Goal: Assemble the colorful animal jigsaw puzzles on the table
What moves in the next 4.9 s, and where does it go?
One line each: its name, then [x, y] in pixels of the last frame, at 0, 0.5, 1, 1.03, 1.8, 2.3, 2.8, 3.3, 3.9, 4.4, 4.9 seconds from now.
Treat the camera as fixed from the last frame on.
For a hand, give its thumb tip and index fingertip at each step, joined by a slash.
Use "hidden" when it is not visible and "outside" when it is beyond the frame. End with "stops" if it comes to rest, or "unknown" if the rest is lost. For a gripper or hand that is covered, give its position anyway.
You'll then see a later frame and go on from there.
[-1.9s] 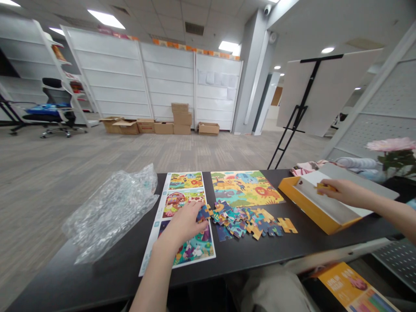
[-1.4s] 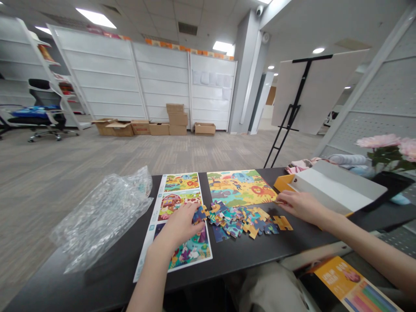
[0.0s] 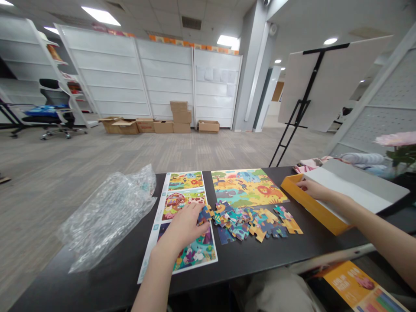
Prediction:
puzzle picture reference sheet: [183, 216] [183, 216] [183, 216] [183, 216] [183, 216] [183, 216] [183, 216] [186, 210] [185, 206] [184, 207] [184, 209]
yellow-orange puzzle piece: hidden hidden hidden hidden hidden [205, 218] [204, 214] [203, 211] stops
left hand: [205, 222]/[206, 207] [206, 222]/[206, 207] [205, 222]/[206, 207] [205, 223]/[206, 207] [205, 223]/[207, 205] [210, 220]/[214, 192] [199, 217]/[202, 201] [191, 253]/[189, 221] [199, 226]/[198, 204] [201, 224]/[202, 211] [202, 222]/[202, 213]

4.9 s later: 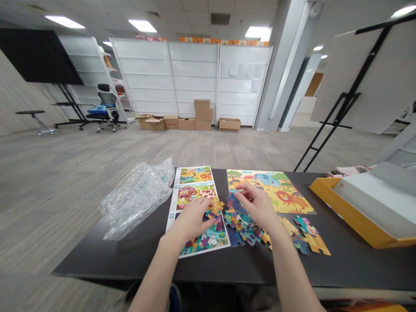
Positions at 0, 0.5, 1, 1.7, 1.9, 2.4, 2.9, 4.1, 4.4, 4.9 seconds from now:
yellow-orange puzzle piece: [217, 207] [218, 207] [218, 208] [219, 206] [226, 207] [225, 209] [225, 211] [198, 201] [198, 203] hidden
dark blue puzzle piece: hidden hidden hidden hidden hidden hidden hidden [234, 202] [230, 203] [222, 205]
left hand: [213, 218]/[213, 210] [213, 218]/[215, 208] [211, 209]/[214, 203] [216, 216]/[219, 207] [216, 216]/[223, 206] [220, 219]/[223, 208] [217, 220]/[223, 210] [197, 207]/[201, 200] [203, 211]/[203, 197] [219, 211]/[220, 209]
right hand: [236, 193]/[235, 191] [233, 196]/[231, 194] [230, 211]/[225, 212] [227, 241]/[221, 243] [226, 241]/[219, 242] [226, 241]/[215, 240] [225, 242]/[217, 244] [238, 202]/[235, 197] [235, 203]/[237, 203] [228, 208]/[226, 207]

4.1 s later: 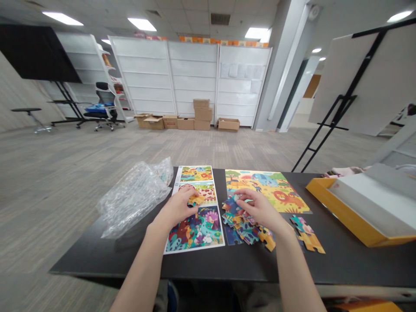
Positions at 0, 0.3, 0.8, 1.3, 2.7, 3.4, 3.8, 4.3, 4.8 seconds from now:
dark blue puzzle piece: [232, 201] [228, 202] [219, 205] [210, 213] hidden hidden hidden hidden hidden
turquoise puzzle piece: hidden hidden hidden hidden hidden hidden hidden [196, 202] [210, 193]
left hand: [195, 206]/[199, 199] [201, 210]/[201, 197] [217, 210]/[218, 209] [209, 223]/[211, 219] [198, 202]/[200, 195] [201, 219]/[197, 216] [199, 206]/[200, 204] [194, 191]/[197, 189] [207, 196]/[201, 196]
right hand: [236, 201]/[233, 196] [233, 203]/[234, 203] [225, 207]/[224, 207] [223, 213]/[220, 210] [229, 204]/[228, 208] [229, 204]/[227, 208] [229, 204]/[227, 208] [229, 204]/[227, 208] [216, 197]/[216, 194]

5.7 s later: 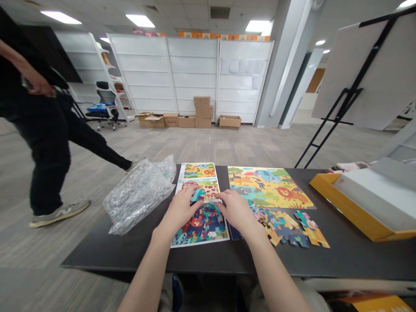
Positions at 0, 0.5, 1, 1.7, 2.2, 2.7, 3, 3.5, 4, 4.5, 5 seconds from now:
blue puzzle piece: hidden hidden hidden hidden hidden hidden [199, 200] [201, 189] stops
left hand: [200, 199]/[199, 187] [183, 201]/[187, 190] [201, 203]/[200, 194] [210, 194]/[206, 189] [205, 185]/[202, 182] [210, 190]/[213, 184] [199, 205]/[202, 193] [201, 195]/[205, 187] [202, 200]/[204, 198] [198, 195]/[197, 200] [195, 197]/[195, 199]
right hand: [217, 202]/[216, 200] [218, 202]/[217, 201] [217, 201]/[216, 201] [218, 193]/[217, 190] [224, 191]/[221, 191] [227, 189]/[223, 192] [227, 190]/[224, 193] [225, 192]/[223, 195] [226, 192]/[223, 195] [228, 191]/[226, 195] [236, 197]/[236, 195]

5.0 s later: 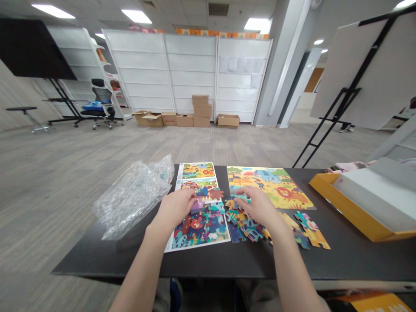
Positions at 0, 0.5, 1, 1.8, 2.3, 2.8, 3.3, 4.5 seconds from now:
purple and yellow puzzle piece: [230, 205] [230, 204] [221, 203] [181, 213] [178, 220] [177, 224] [176, 228] [176, 228]
purple, teal and white puzzle piece: hidden hidden hidden hidden [236, 202] [224, 200] [198, 196] [199, 200]
left hand: [194, 198]/[194, 200] [192, 199]/[194, 199] [220, 201]/[218, 193] [188, 206]/[192, 201] [176, 221]/[182, 214] [217, 203]/[216, 199] [195, 193]/[198, 191] [241, 226]/[239, 210]
right hand: [236, 198]/[235, 196] [233, 207]/[234, 201] [224, 209]/[222, 194] [236, 201]/[234, 197] [235, 207]/[232, 199] [229, 200]/[227, 195] [244, 198]/[240, 195] [246, 206]/[244, 198]

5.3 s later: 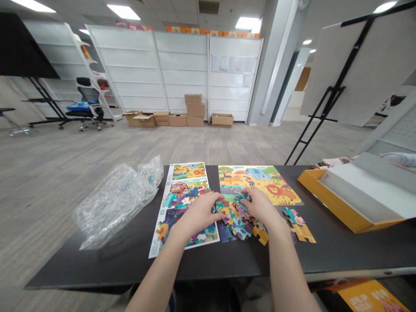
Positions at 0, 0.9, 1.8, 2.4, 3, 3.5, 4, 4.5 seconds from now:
brown and pink puzzle piece: [219, 211] [211, 209] [203, 224] stops
light blue patterned puzzle piece: hidden hidden hidden hidden hidden [202, 205] [209, 198] [200, 211]
left hand: [225, 216]/[227, 202] [210, 218]/[213, 203] [190, 215]/[193, 204] [194, 231]/[196, 209] [191, 231]/[194, 209] [206, 207]/[207, 199] [205, 199]/[209, 190] [199, 209]/[201, 207]
right hand: [243, 199]/[240, 193] [237, 194]/[236, 189] [228, 198]/[226, 197] [243, 202]/[245, 201] [240, 209]/[244, 202] [236, 199]/[237, 194] [239, 195]/[240, 195] [243, 212]/[247, 204]

